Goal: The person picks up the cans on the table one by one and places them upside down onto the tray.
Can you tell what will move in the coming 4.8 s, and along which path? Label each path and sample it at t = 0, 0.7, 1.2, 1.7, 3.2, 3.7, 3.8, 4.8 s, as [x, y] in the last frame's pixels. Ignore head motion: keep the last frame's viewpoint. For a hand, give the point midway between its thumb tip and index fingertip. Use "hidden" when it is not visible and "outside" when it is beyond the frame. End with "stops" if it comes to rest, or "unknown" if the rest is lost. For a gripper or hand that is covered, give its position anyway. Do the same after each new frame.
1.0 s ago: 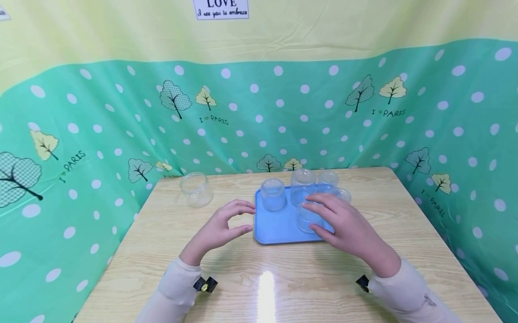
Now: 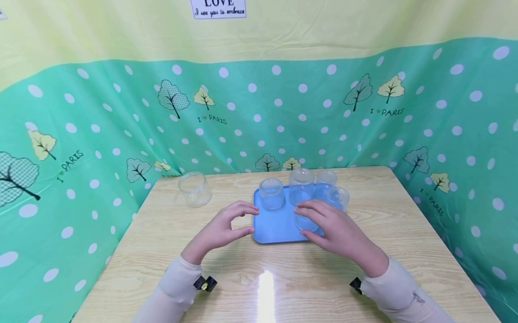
left hand: [253, 224] [249, 213] [237, 194] [227, 174] [201, 177] [203, 179] [203, 181] [201, 185]
right hand: [295, 224] [294, 226] [293, 227] [294, 228] [292, 232] stops

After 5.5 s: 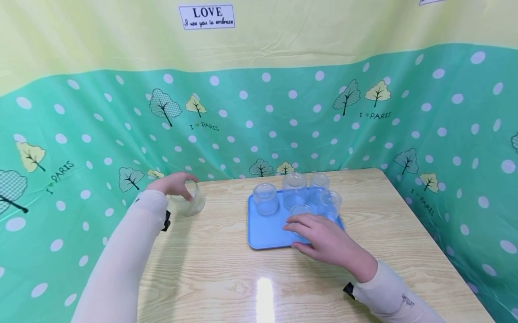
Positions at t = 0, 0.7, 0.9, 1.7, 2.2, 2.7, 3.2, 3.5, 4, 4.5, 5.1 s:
clear plastic can: [189, 196] [195, 196] [195, 196] [203, 196] [209, 200] [215, 207] [225, 208] [230, 211] [241, 215] [248, 219] [257, 223]
left hand: [192, 192] [192, 188] [192, 189] [199, 195] [205, 201] [209, 207] [217, 210] [222, 212] [227, 220] [232, 225] [237, 228]

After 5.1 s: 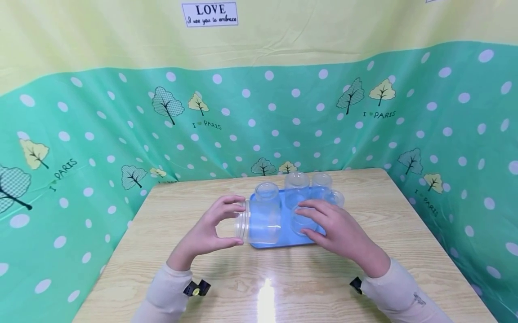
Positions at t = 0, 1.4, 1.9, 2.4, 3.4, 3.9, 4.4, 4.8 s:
clear plastic can: [259, 223] [270, 226] [272, 225] stops
left hand: [239, 227] [249, 232] stops

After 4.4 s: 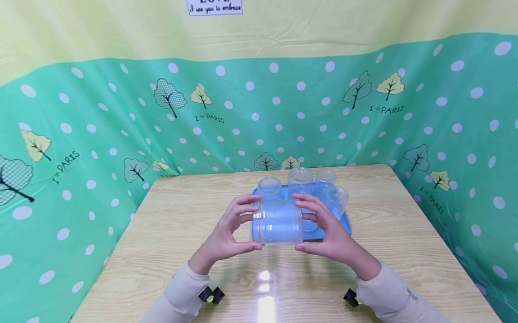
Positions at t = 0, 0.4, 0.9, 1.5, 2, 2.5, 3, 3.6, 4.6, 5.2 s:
clear plastic can: [278, 222] [279, 222] [279, 221] [278, 217] [283, 202] [282, 193] [281, 194] [274, 198] [270, 207] [269, 211]
left hand: [256, 230] [255, 229] [253, 228] [245, 215] [238, 205] [232, 199] [238, 204] [241, 209] unknown
right hand: [294, 227] [294, 226] [295, 225] [295, 221] [295, 206] [289, 193] [282, 193] [271, 195] [263, 205] [260, 209]

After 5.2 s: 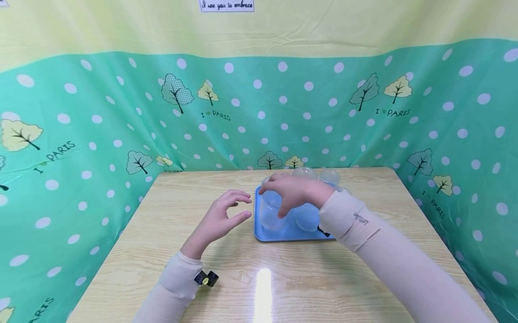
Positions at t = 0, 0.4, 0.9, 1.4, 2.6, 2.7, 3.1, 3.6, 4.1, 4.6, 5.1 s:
right hand: [265, 207] [264, 208] [264, 212] [264, 213] [262, 217] stops

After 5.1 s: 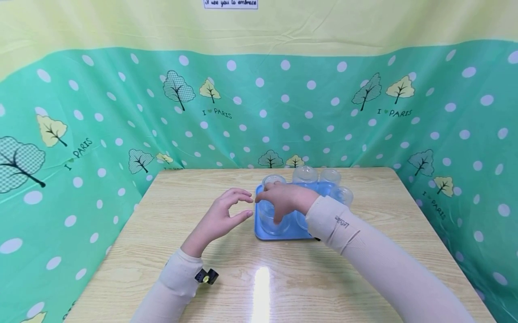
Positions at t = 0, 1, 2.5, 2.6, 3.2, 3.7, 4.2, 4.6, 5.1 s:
left hand: [249, 209] [250, 210] [254, 212] [254, 212] [258, 213] [264, 214] stops
right hand: [261, 215] [262, 214] [260, 207] [260, 207] [268, 206] [273, 207] [280, 208] [291, 206] [302, 208]

